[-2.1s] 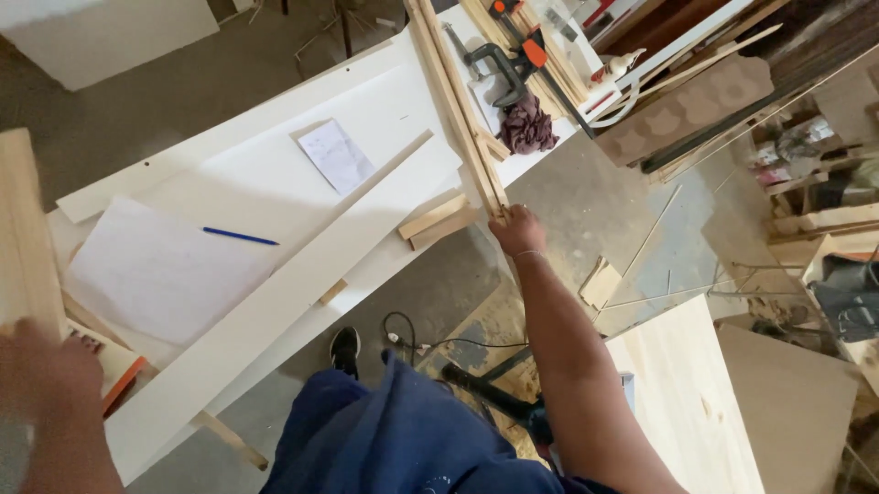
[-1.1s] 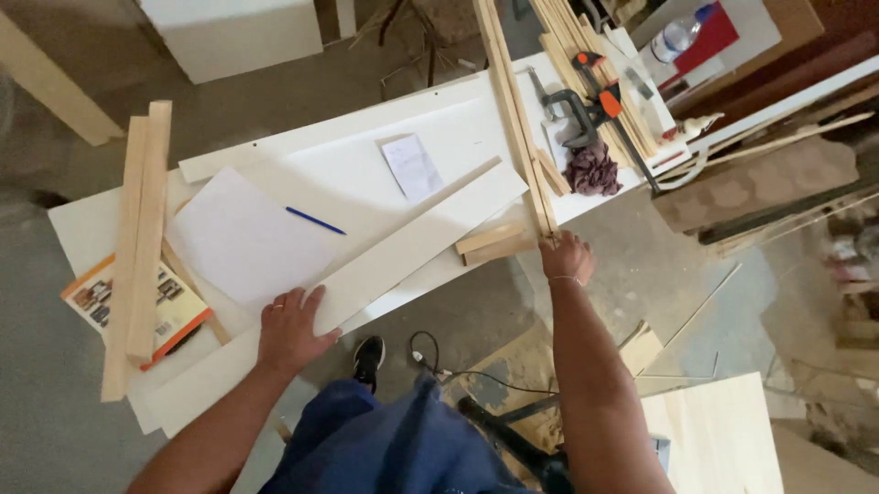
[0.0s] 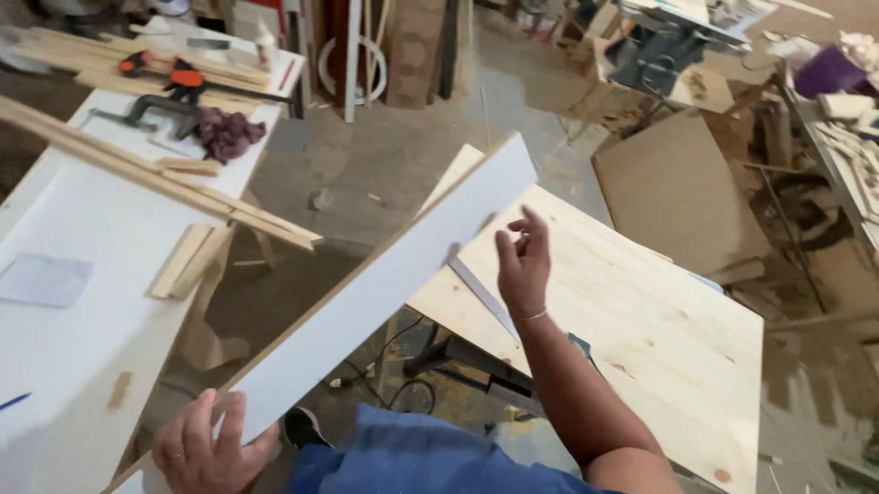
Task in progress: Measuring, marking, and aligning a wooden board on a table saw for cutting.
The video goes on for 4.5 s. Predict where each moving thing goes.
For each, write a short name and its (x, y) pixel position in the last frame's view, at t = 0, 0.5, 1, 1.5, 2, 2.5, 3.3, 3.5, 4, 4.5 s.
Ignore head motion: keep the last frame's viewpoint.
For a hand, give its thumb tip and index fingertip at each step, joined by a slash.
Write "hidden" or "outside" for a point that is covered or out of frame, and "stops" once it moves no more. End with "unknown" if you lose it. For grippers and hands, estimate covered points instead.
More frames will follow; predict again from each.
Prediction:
long white laminated board: (323, 336) (451, 372) (567, 370) (672, 401) (718, 382) (718, 368) (718, 369) (706, 384) stops
red pencil: hidden (801, 480) outside outside outside outside outside stops
left hand: (276, 417)/(237, 398) (447, 387)/(455, 357) (568, 375)/(628, 357) (673, 358)/(719, 365) (755, 350)/(782, 368) (760, 319)/(748, 320) (757, 313)/(739, 316) (749, 311)/(732, 310) (757, 315)/(747, 308) (761, 316)/(747, 313)
right hand: (502, 237)/(520, 214) (788, 473)/(775, 487) outside outside outside outside outside stops

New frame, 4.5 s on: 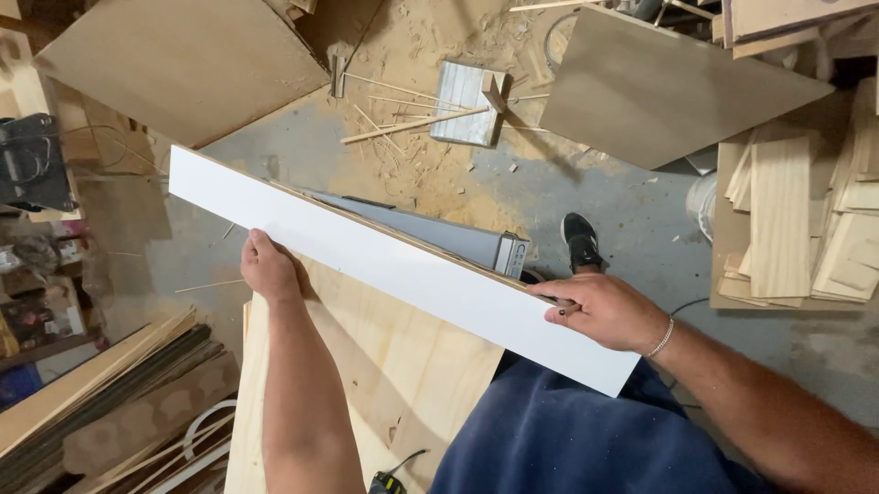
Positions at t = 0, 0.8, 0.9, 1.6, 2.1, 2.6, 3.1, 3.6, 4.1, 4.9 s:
red pencil: (558, 305) (559, 304) (559, 305) (559, 305) (558, 305) (560, 303) (560, 303) (558, 304) (558, 304) (562, 283)
right hand: (548, 317)/(531, 288) (548, 317)/(532, 292) (548, 317)/(532, 291) (549, 319)/(533, 293) (550, 319)/(534, 293) (549, 319)/(533, 293) (549, 317)/(531, 291) (549, 318)/(532, 292) (549, 316)/(529, 289) (550, 295)/(537, 276)

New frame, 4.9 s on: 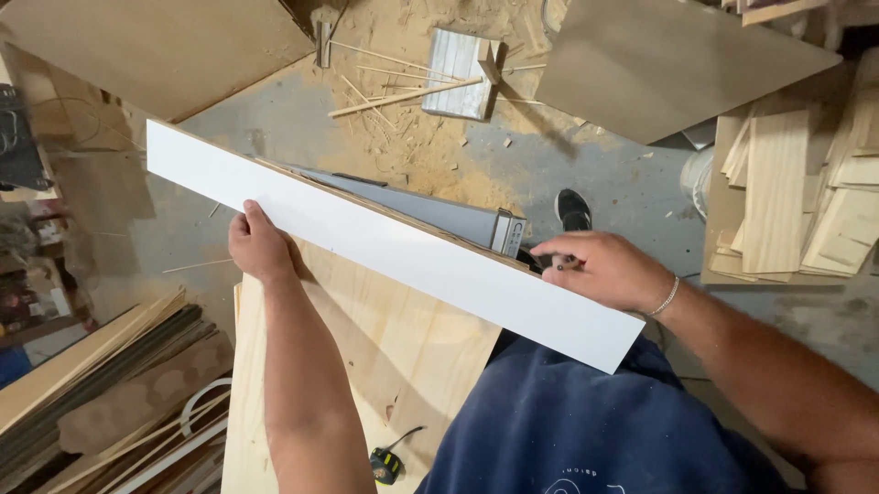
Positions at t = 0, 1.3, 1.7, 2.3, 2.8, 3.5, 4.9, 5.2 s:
long white laminated board: (385, 248) (370, 241) (367, 239) (369, 239) (369, 240) (366, 238) (344, 233) (341, 231)
red pencil: (560, 261) (347, 176) (340, 176) (362, 185) (358, 188) (398, 202) (439, 214) (519, 240)
left hand: (248, 204)/(256, 212) (403, 266)/(354, 239) (401, 265)/(353, 237) (403, 264)/(353, 236) (403, 265)/(353, 238) (400, 266)/(351, 239) (404, 265)/(354, 238) (407, 266)/(356, 238)
right hand: (548, 273)/(535, 254) (335, 188)/(337, 191) (328, 187)/(340, 190) (351, 198)/(376, 200) (353, 200)/(379, 202) (387, 210)/(414, 212) (424, 223)/(418, 228) (507, 245)/(506, 246)

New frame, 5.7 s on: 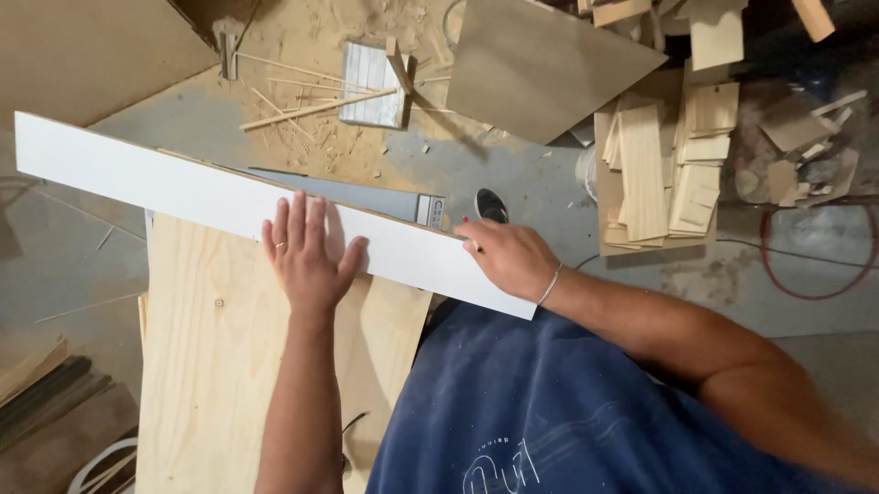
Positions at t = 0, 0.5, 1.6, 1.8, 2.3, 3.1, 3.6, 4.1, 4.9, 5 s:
long white laminated board: (282, 220) (281, 257) (289, 271) stops
black and yellow tape measure: (334, 467) (334, 467) (334, 467) (334, 467) (334, 467) (339, 473) outside outside outside outside
red pencil: (472, 240) (475, 257) (412, 433) (410, 455) outside outside outside outside outside outside
left hand: (362, 237)/(320, 202) (386, 282)/(351, 252) outside/(380, 484) outside outside outside outside outside outside outside
right hand: (468, 245)/(459, 231) (466, 282)/(462, 270) outside outside outside outside outside outside outside outside

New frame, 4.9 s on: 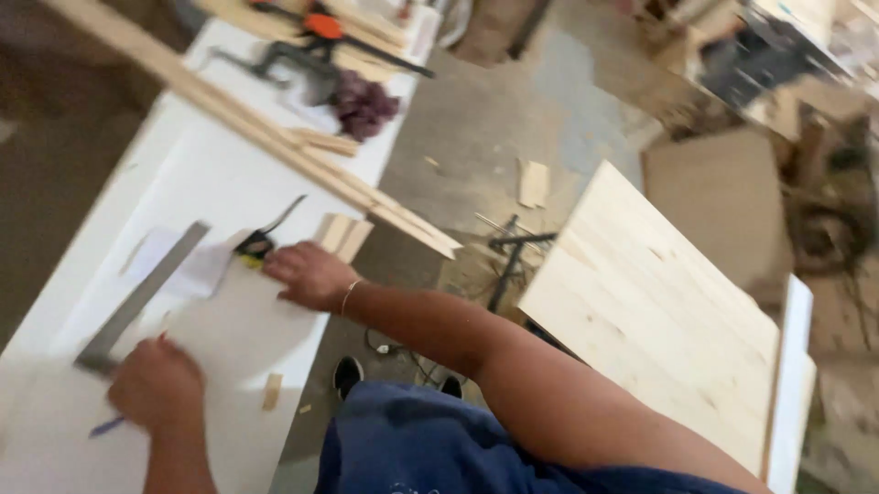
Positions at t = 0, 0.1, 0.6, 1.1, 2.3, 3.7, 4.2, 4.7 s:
long white laminated board: (790, 391) (790, 391) (790, 391) (767, 431) outside (242, 483) (268, 428) (289, 382)
red pencil: (162, 333) (181, 339) stops
bunch of short wood offcuts: (341, 237) (341, 237) (341, 237) (341, 237) (341, 237) (341, 237) (346, 282) (326, 138)
left hand: (165, 351)/(160, 362) (205, 326)/(197, 333) unknown
right hand: (278, 301)/(267, 274) (326, 328)/(318, 300) (699, 443)/(715, 447) outside (570, 396)/(570, 383) (248, 339)/(254, 318) (367, 271)/(353, 264) (340, 135)/(349, 123)

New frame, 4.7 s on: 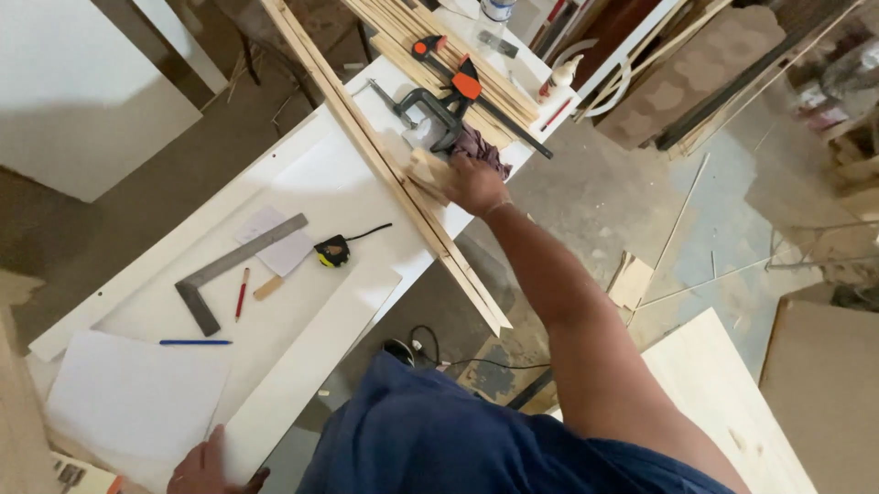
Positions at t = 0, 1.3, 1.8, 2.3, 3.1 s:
long white laminated board: (295, 377) (342, 367) hidden hidden hidden
large pine panel: (707, 412) (707, 412) (707, 412) (628, 433) (638, 465)
right hand: (437, 179)/(452, 170) outside outside outside outside

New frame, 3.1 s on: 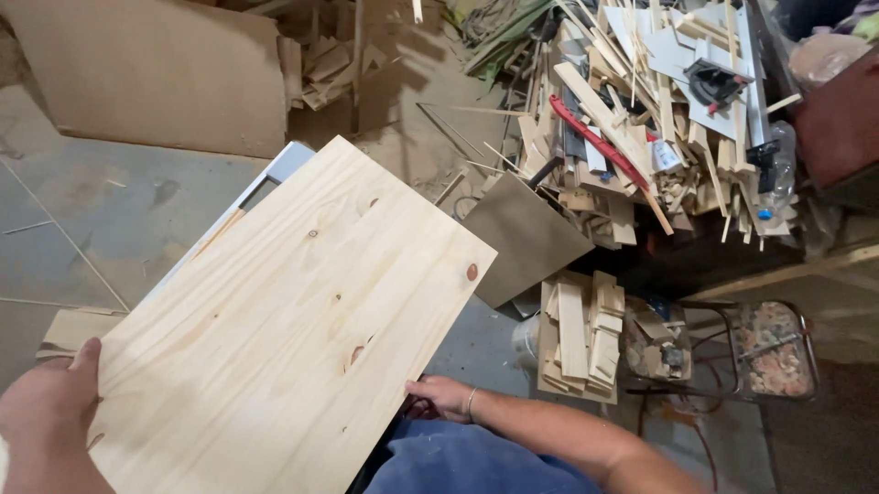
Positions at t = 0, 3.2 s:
left hand: (89, 337)/(81, 381) (340, 409)/(325, 409)

